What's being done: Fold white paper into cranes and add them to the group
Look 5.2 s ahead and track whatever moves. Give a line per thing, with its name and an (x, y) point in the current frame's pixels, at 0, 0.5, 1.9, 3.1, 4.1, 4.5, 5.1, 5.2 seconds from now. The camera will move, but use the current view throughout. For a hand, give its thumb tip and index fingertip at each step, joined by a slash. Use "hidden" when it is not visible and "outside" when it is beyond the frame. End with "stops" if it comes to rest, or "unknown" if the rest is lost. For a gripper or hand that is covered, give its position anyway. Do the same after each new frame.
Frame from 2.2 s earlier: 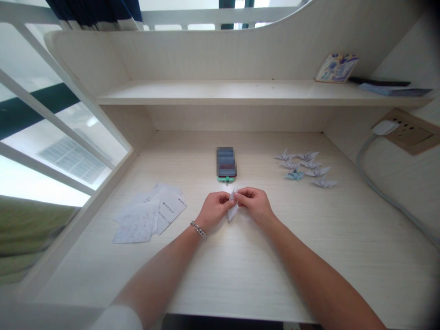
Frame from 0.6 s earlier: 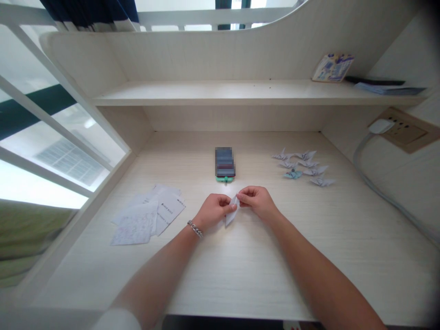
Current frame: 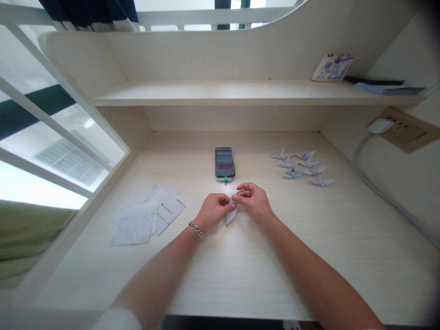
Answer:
partly folded white paper crane: (232, 210) (233, 209) (227, 193) (232, 195) (231, 197) (231, 198) stops
left hand: (236, 205)/(233, 210) (239, 207)/(234, 210) (224, 189)/(223, 192) (231, 197)/(227, 193) (231, 198)/(229, 195) (230, 199)/(229, 196) (229, 203)/(231, 200) (228, 203)/(231, 200)
right hand: (233, 198)/(238, 190) (238, 189)/(239, 187) (232, 195)/(232, 196) (235, 193)/(236, 191) (234, 198)/(235, 195) stops

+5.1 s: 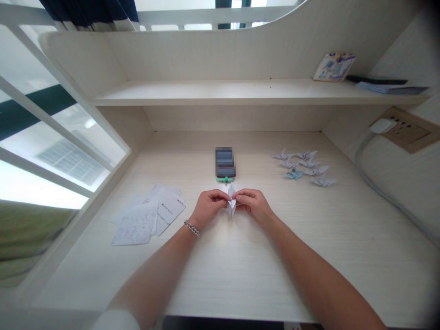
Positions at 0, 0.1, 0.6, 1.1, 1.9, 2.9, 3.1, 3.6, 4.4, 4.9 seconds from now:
partly folded white paper crane: (232, 202) (232, 202) (231, 201) (230, 201) (231, 200) (230, 197) (230, 196) (229, 189) (231, 199) (232, 203)
left hand: (229, 204)/(231, 200) (228, 203)/(232, 200) (230, 199)/(231, 198) (231, 200)/(231, 199) (231, 199)/(225, 194) (229, 197)/(219, 191) (228, 195)/(218, 190) (229, 195)/(226, 190) (231, 201)/(231, 198) (229, 202)/(231, 199)
right hand: (236, 198)/(233, 198) (235, 198)/(234, 199) (232, 200)/(233, 198) (232, 200)/(232, 198) (232, 200)/(238, 195) (233, 197)/(236, 192) (235, 193)/(236, 190) (228, 199)/(226, 191) (234, 200)/(232, 196) (235, 198)/(234, 198)

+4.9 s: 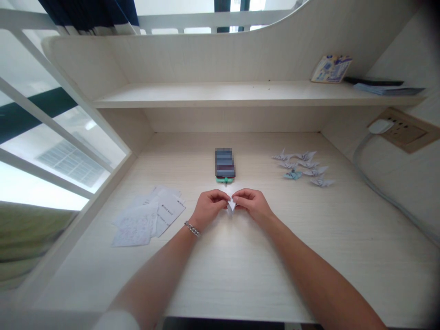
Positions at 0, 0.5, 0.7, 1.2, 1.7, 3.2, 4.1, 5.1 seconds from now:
partly folded white paper crane: (232, 204) (229, 204) (230, 204) (230, 205) (231, 206) (230, 199) (233, 195) (228, 192)

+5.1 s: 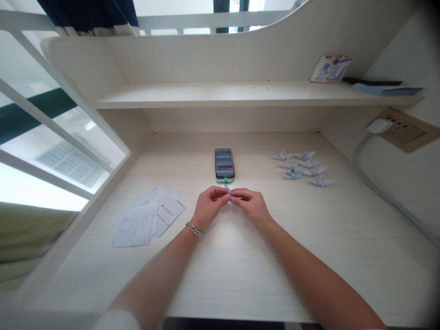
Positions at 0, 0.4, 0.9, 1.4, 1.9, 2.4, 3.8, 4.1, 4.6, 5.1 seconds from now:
left hand: (229, 198)/(227, 193) (228, 196)/(227, 193) (231, 197)/(229, 194) (232, 197)/(230, 194) (232, 197)/(231, 195) (231, 198)/(231, 192) (234, 202)/(231, 194) (232, 198)/(227, 190) (228, 197)/(222, 188) (226, 196)/(219, 187)
right hand: (232, 199)/(230, 195) (233, 197)/(229, 193) (232, 196)/(232, 194) (233, 196)/(233, 193) (233, 195)/(232, 192) (233, 195)/(233, 192) (233, 195)/(238, 192) (234, 193)/(235, 188) (229, 198)/(230, 201) (226, 202)/(228, 206)

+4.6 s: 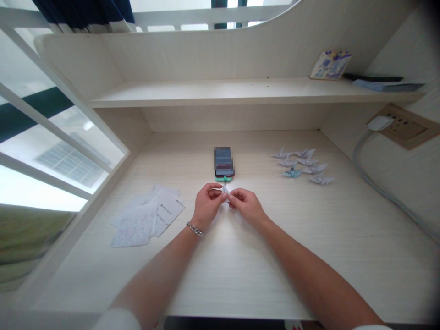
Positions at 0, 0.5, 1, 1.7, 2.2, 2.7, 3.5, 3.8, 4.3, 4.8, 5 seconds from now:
partly folded white paper crane: (225, 193) (223, 198) (225, 191) (225, 192) (227, 195) (229, 196) stops
left hand: (228, 196)/(222, 187) (225, 195)/(218, 186) (228, 195)/(220, 187) (225, 193)/(220, 186) (226, 193)/(225, 187) (228, 197)/(228, 191) (229, 199)/(228, 191) (230, 202)/(229, 194) (230, 201)/(229, 192) stops

